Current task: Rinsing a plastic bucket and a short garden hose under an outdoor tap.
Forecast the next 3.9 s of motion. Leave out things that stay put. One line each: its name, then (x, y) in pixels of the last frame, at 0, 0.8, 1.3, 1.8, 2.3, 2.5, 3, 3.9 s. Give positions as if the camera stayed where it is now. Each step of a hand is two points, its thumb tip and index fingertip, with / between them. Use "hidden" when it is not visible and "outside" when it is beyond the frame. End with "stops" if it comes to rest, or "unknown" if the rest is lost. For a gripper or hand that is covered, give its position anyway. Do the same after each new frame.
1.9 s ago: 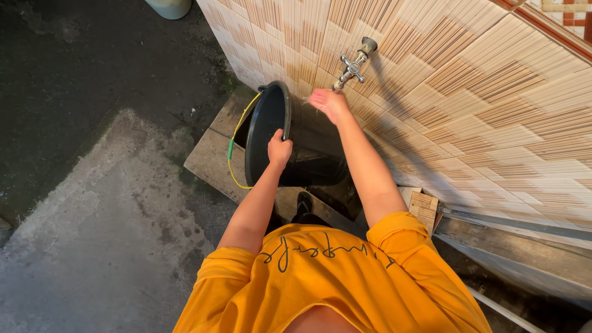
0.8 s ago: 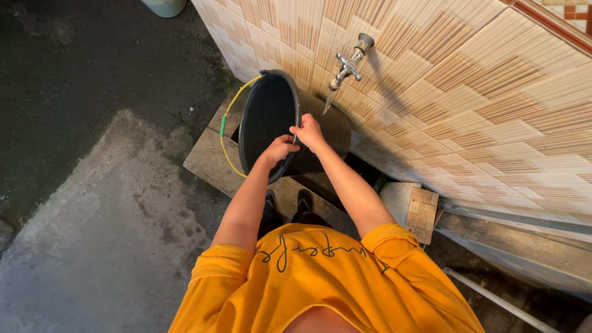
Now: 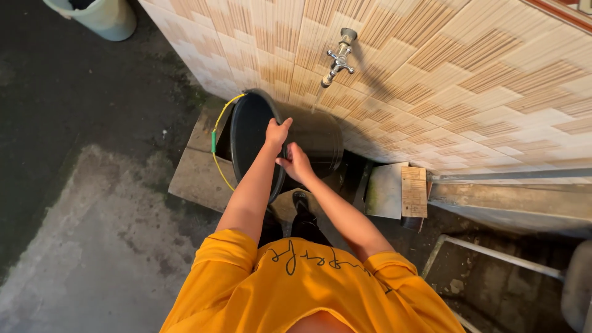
black plastic bucket with yellow handle: (280, 145) (285, 140) (284, 134) (284, 135) (285, 131) stops
left hand: (291, 119)/(285, 120) (279, 136)/(277, 128) (282, 136)/(279, 128) (284, 136)/(281, 128) (286, 135)/(284, 126) (285, 135)/(283, 128) (286, 136)/(284, 128) (298, 143)/(295, 133)
right hand: (276, 160)/(288, 151) (325, 87)/(321, 88) (282, 94)/(277, 96) (317, 84)/(310, 85) (295, 81)/(288, 85) (318, 80)/(310, 79) (290, 92)/(286, 94) (284, 125)/(293, 118)

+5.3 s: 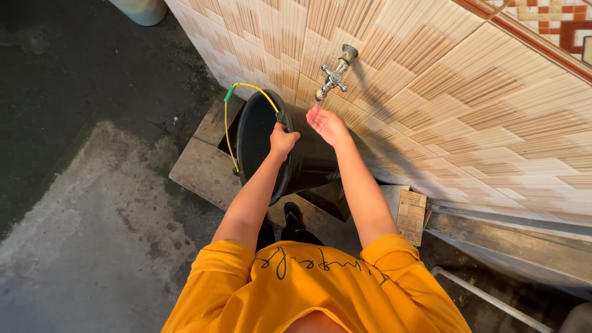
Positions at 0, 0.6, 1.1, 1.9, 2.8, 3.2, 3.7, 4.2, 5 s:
left hand: (298, 134)/(289, 128) (293, 138)/(286, 132) (294, 141)/(288, 135) (295, 142)/(289, 137) (289, 128)/(293, 133) (298, 114)/(292, 114) (288, 135)/(280, 132) stops
right hand: (320, 107)/(313, 108) (306, 98)/(300, 100) (302, 94)/(298, 93) (295, 107)/(294, 111) (286, 128)/(294, 127) (280, 141)/(295, 139) (320, 104)/(313, 104) (295, 94)/(289, 96) (312, 87)/(306, 86)

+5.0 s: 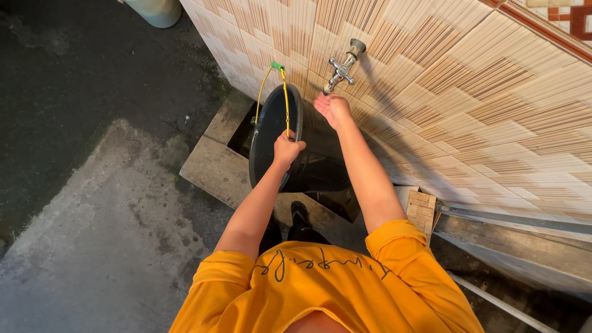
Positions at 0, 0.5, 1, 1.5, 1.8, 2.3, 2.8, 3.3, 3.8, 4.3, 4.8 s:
black plastic bucket with yellow handle: (298, 141) (300, 142) (299, 139) (295, 137) (300, 145) (299, 143) (303, 141) (305, 132) stops
chrome cross-shaped tap handle: (341, 71) (341, 71) (341, 71) (341, 71) (341, 71) (341, 71) (341, 71) (341, 71) (341, 71) (341, 71) (350, 59)
left hand: (303, 144)/(295, 140) (304, 146)/(296, 142) (305, 151)/(298, 145) (308, 158)/(301, 150) (297, 123)/(301, 129) (309, 132)/(302, 134) (302, 139)/(296, 135) stops
right hand: (327, 94)/(321, 93) (316, 96)/(313, 99) (293, 120)/(301, 118) (302, 129)/(311, 126) (300, 141)/(310, 137) (290, 152)/(304, 144) (323, 113)/(315, 118) (316, 91)/(309, 92) (325, 84)/(319, 84) (325, 89)/(322, 91) (353, 72)/(359, 63)

